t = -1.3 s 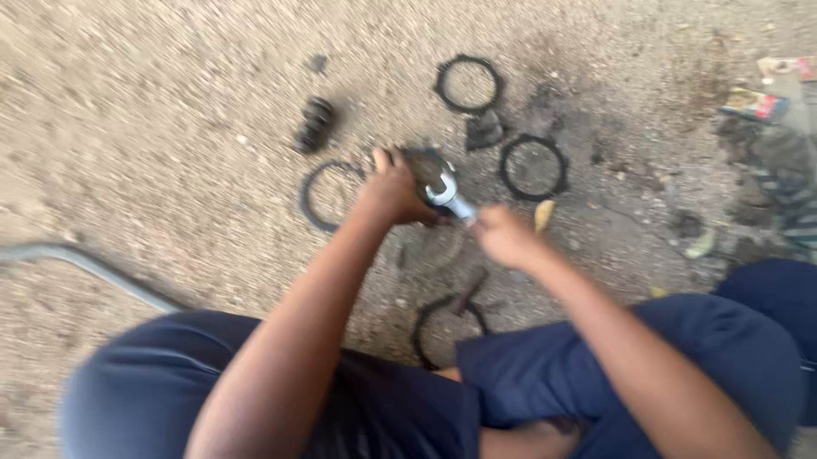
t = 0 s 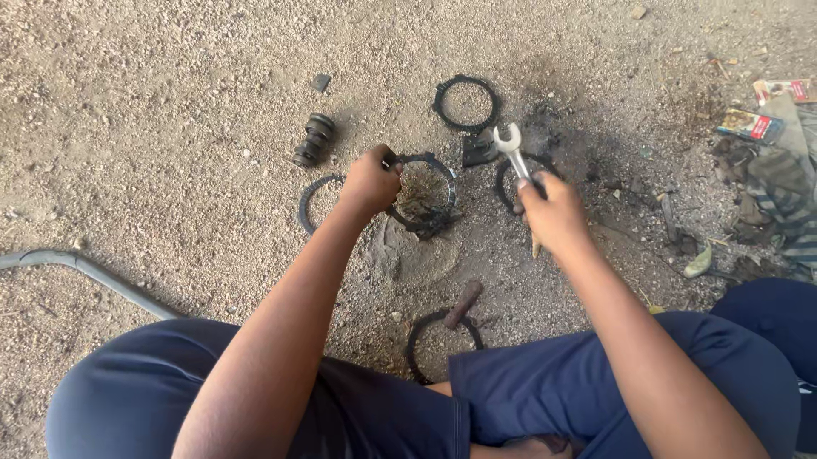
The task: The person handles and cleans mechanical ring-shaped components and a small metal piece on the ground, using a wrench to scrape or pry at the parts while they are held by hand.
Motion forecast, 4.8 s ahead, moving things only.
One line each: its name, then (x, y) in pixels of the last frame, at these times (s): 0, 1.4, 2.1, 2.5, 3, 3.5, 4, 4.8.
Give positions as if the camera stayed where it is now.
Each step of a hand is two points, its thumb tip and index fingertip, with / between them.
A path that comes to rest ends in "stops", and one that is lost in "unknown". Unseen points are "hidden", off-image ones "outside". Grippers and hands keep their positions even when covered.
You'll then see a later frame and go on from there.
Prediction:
silver open-ended wrench: (526, 180) (510, 204) stops
black tabbed clutch plate ring: (417, 193) (411, 210) (409, 208) stops
small rusty brown metal piece: (463, 305) (465, 211) (455, 202) (453, 205) (448, 224) (449, 213) stops
left hand: (399, 167)/(392, 162) (407, 180)/(409, 173) stops
right hand: (520, 182)/(520, 181) (474, 216)/(480, 217) (456, 200)/(461, 189) (450, 212)/(455, 204) (439, 228)/(447, 225) (438, 217)/(441, 217) stops

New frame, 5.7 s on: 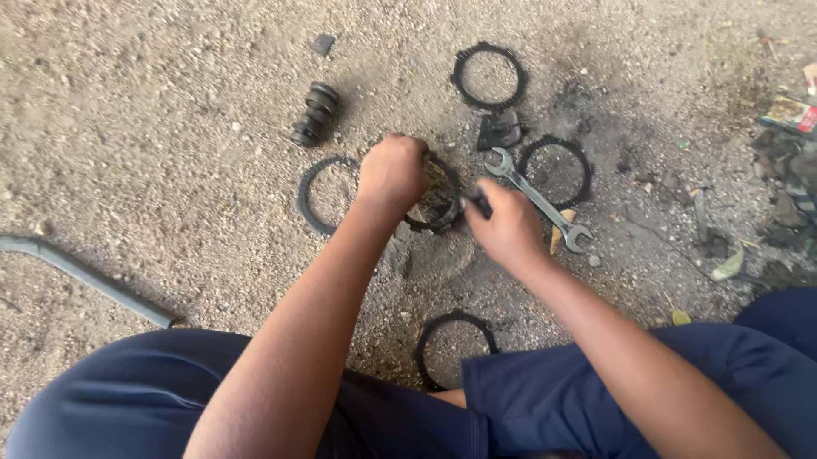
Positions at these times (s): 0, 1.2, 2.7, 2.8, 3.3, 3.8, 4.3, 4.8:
small rusty brown metal piece: (477, 203) (473, 204) (472, 204) (464, 218) (475, 204) (475, 206) (474, 213) (469, 213)
right hand: (466, 203)/(473, 207) (458, 200)/(474, 198) (459, 202)/(472, 208) (452, 216)/(462, 221) (461, 202)/(469, 201) (459, 204)/(473, 204) (462, 213)/(469, 205) (456, 213)/(463, 214)

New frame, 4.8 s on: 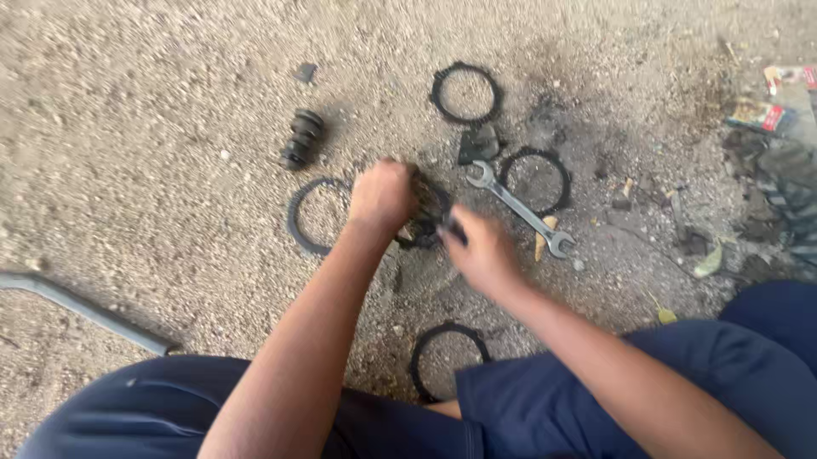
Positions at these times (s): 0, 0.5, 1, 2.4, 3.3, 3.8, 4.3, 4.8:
small rusty brown metal piece: (454, 229) (468, 211) (444, 220) (441, 220) (437, 233) (440, 228) (443, 226) (447, 226)
right hand: (442, 230)/(449, 231) (463, 214)/(460, 198) (440, 228)/(440, 216) (463, 223)/(440, 220) (457, 246)/(437, 236) (460, 241)/(442, 231) (460, 233)/(441, 220) (462, 230)/(444, 218)

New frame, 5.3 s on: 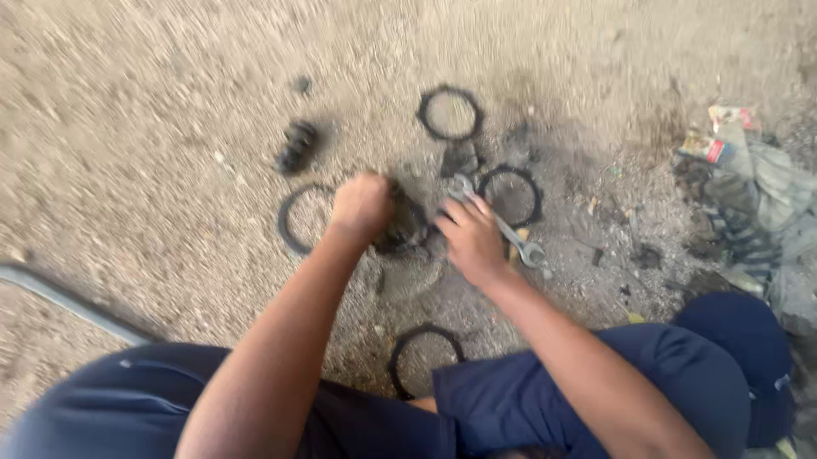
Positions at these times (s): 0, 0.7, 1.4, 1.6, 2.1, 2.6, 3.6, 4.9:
black tabbed clutch plate ring: (389, 218) (381, 239) (367, 203) (373, 208) (380, 215) (381, 204) (386, 207) (383, 199)
small rusty brown metal piece: (438, 222) (479, 233) (427, 236) (447, 221) (441, 220) (448, 213) (448, 204) (427, 218)
left hand: (386, 205)/(385, 197) (384, 205)/(391, 199) (375, 169)/(382, 162) (377, 169)/(380, 160) (385, 178)/(385, 171) (372, 177)/(370, 162) (405, 257)/(407, 180) (401, 252)/(412, 179)
right hand: (451, 233)/(439, 221) (493, 227)/(490, 218) (420, 237)/(420, 234) (435, 215)/(437, 216) (426, 220)/(424, 222) (441, 218)/(443, 199) (439, 207)/(440, 194) (420, 220)/(423, 210)

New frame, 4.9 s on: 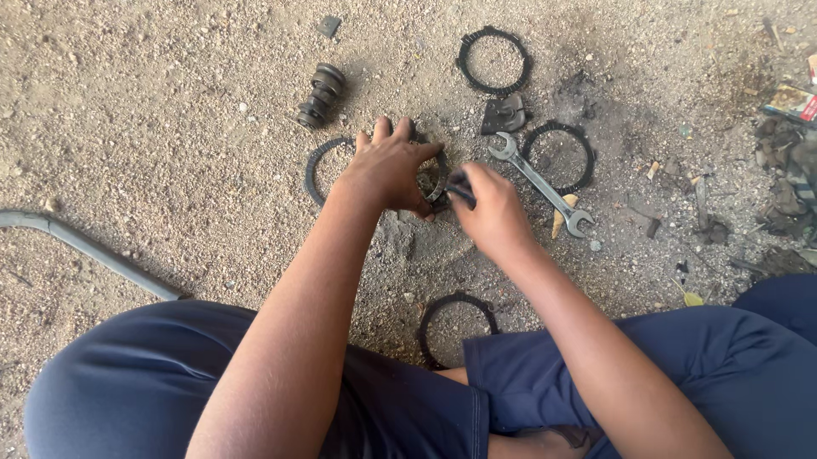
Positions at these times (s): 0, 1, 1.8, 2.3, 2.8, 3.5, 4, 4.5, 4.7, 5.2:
small rusty brown metal piece: (460, 193) (449, 195) (450, 194) (462, 182) (456, 188) (450, 199) (450, 201) (471, 180) (475, 182) (486, 200)
right hand: (452, 195)/(455, 184) (445, 201)/(448, 184) (444, 203)/(443, 192) (450, 189)/(452, 177) (446, 191)/(448, 185) (442, 203)/(446, 188) (441, 205)/(445, 188) (462, 186)/(466, 178) (459, 184)/(465, 173) (496, 184)/(478, 172)

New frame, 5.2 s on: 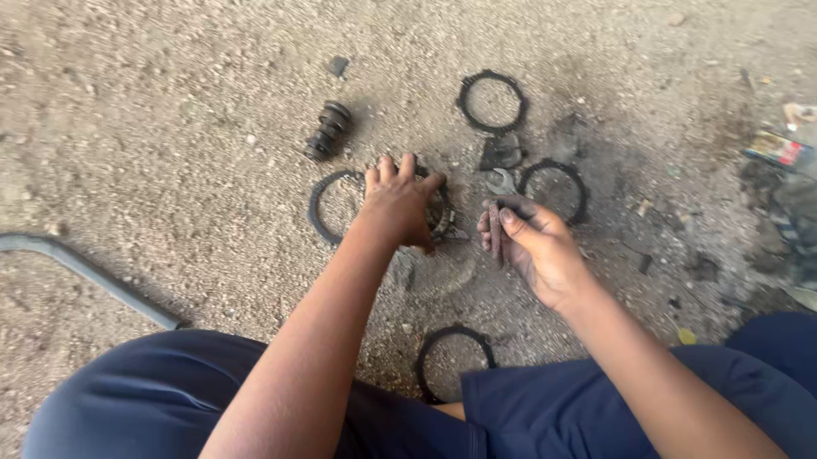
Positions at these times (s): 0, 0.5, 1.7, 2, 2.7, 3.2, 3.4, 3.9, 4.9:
small rusty brown metal piece: (495, 229) (470, 209) (463, 218) (461, 215) (464, 214) (454, 222) (462, 225) (458, 220) (474, 214)
right hand: (505, 215)/(487, 202) (460, 219)/(462, 205) (461, 217)/(461, 206) (466, 221)/(463, 215) (468, 218)/(461, 211) (456, 226)/(451, 215) (460, 226)/(456, 212) (453, 230)/(449, 219) (461, 222)/(465, 215)

